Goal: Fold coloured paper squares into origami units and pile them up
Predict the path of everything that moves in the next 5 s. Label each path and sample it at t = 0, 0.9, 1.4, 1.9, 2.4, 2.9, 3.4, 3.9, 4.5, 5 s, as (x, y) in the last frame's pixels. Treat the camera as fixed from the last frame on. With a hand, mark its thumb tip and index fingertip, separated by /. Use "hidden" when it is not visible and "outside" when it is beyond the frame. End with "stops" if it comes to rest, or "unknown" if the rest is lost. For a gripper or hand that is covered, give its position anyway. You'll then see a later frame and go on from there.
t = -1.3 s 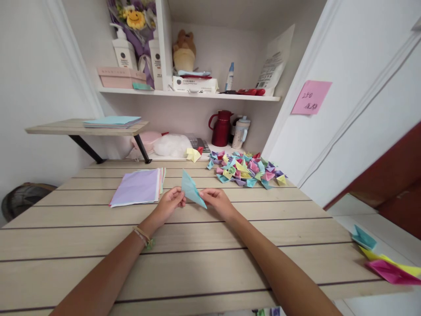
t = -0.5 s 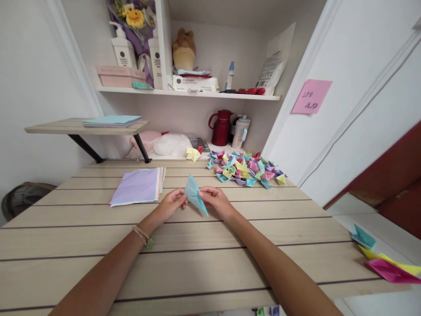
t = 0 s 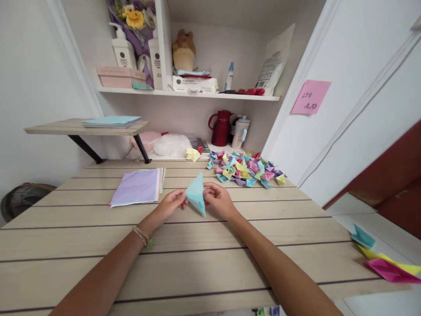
light blue origami paper: (197, 193) (196, 206) (196, 210) (187, 212) (192, 194) (192, 198) (196, 197) (191, 205) (193, 202) (195, 209)
left hand: (187, 195)/(188, 201) (190, 195)/(194, 203) (191, 198)/(193, 205) (189, 196)/(184, 196) (186, 197)/(185, 191) (185, 199)/(186, 194) (188, 197)/(187, 189) (192, 204)/(192, 199) (191, 201)/(191, 201) (192, 206)/(192, 202)
right hand: (202, 195)/(199, 188) (199, 202)/(195, 191) (200, 204)/(192, 200) (199, 213)/(194, 205) (204, 196)/(203, 191) (203, 200)/(201, 196) (204, 191)/(204, 189) (195, 203)/(194, 195) (202, 193)/(197, 196) (201, 194)/(197, 183)

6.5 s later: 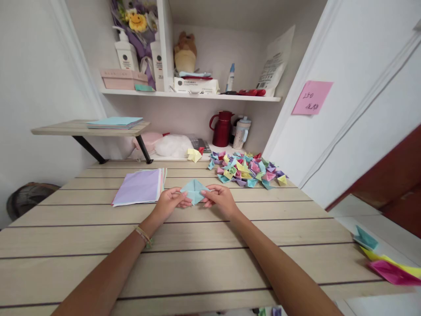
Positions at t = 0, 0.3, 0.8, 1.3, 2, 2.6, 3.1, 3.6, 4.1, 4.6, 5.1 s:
light blue origami paper: (194, 190) (194, 190) (194, 191) (189, 197) (192, 192) (190, 198) (193, 196) (193, 203) (189, 206) (194, 199) (198, 200)
left hand: (188, 194)/(187, 195) (187, 195)/(186, 190) (190, 196)/(187, 189) (194, 204)/(188, 188) (190, 200)/(185, 185) (188, 194)/(189, 197) (188, 195)/(190, 196) (189, 196)/(193, 196) (190, 196)/(185, 191) (198, 208)/(197, 206) (199, 209)/(196, 209)
right hand: (203, 193)/(202, 192) (203, 194)/(202, 191) (204, 191)/(202, 188) (197, 201)/(195, 196) (200, 198)/(198, 191) (199, 196)/(199, 195) (199, 198)/(197, 194) (202, 201)/(192, 199) (193, 209)/(191, 202) (197, 199)/(197, 192) (200, 195)/(201, 192)

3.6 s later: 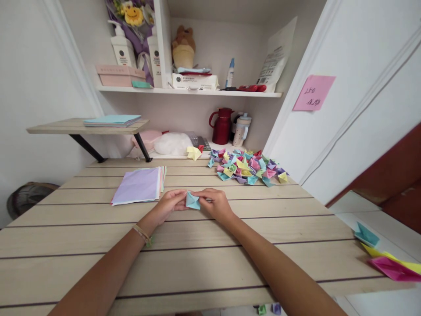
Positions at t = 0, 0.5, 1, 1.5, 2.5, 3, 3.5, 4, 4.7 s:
light blue origami paper: (193, 201) (189, 204) (194, 198) (198, 199) (193, 195) (193, 196) (194, 188) (193, 192) (196, 199)
left hand: (188, 194)/(193, 194) (189, 194)/(185, 189) (198, 206)/(197, 204) (199, 208)/(195, 207) (188, 194)/(189, 194) (189, 193)/(188, 192) (189, 194)/(188, 193) (187, 193)/(187, 194) (193, 197)/(190, 188)
right hand: (201, 199)/(191, 197) (193, 208)/(191, 201) (197, 197)/(196, 190) (200, 193)/(200, 190) (201, 195)/(200, 193) (200, 194)/(200, 189) (201, 192)/(205, 187) (201, 194)/(200, 190) (202, 194)/(202, 193)

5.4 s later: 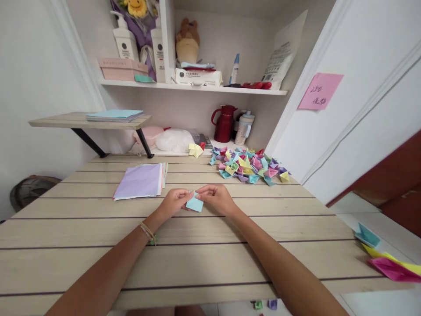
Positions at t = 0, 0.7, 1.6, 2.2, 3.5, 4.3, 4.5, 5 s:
light blue origami paper: (195, 204) (192, 187) (195, 187) (196, 185) (198, 195) stops
left hand: (195, 196)/(195, 202) (188, 187)/(184, 184) (191, 192)/(192, 187) (192, 190)/(192, 187) (197, 198)/(197, 196) (194, 191)/(196, 189) (194, 192)/(197, 189) (192, 194)/(190, 193)
right hand: (198, 198)/(197, 194) (195, 197)/(196, 191) (204, 190)/(199, 187) (204, 188)/(202, 179) (200, 191)/(200, 192) (203, 188)/(198, 187) (202, 191)/(198, 187) (201, 197)/(198, 193)

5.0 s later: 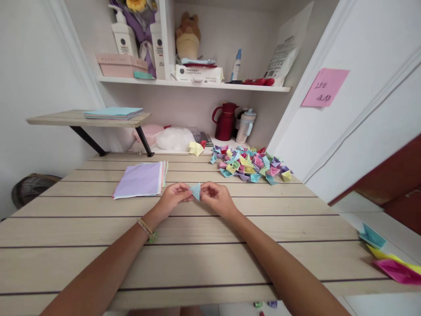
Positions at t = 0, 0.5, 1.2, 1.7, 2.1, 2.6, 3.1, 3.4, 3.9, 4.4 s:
left hand: (192, 193)/(190, 192) (193, 192)/(195, 194) (197, 202)/(198, 198) (194, 192)/(196, 193) (193, 189)/(194, 191) (193, 193)/(196, 195) (193, 190)/(194, 191) (189, 186)/(191, 183) (196, 196)/(196, 191) (196, 197)/(193, 193)

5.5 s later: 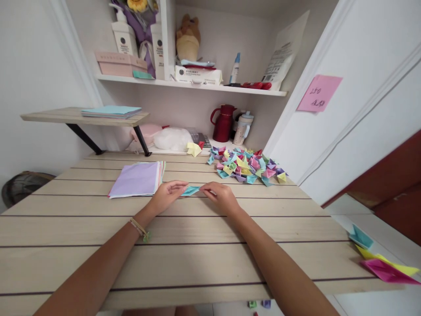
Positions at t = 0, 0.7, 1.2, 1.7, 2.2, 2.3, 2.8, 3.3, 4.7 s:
light blue origami paper: (191, 190) (189, 193) (218, 167) hidden hidden hidden hidden hidden hidden
lilac paper square: (135, 180) (135, 180) (135, 180) (135, 174) (140, 170) (146, 168) (196, 186) (199, 177) (185, 181)
left hand: (187, 191)/(189, 185) (184, 194)/(191, 193) (171, 178)/(172, 175) (151, 185)/(151, 187) (153, 171)/(147, 178) (160, 173)/(155, 178) (183, 186)/(187, 180) (186, 197)/(187, 181) (192, 197)/(190, 188)
right hand: (205, 192)/(199, 192) (202, 196)/(197, 196) (229, 172)/(227, 171) (249, 172)/(257, 160) (213, 185)/(218, 166) (203, 193)/(208, 168) (206, 192)/(199, 183) (211, 182)/(209, 185) (201, 190)/(200, 191)

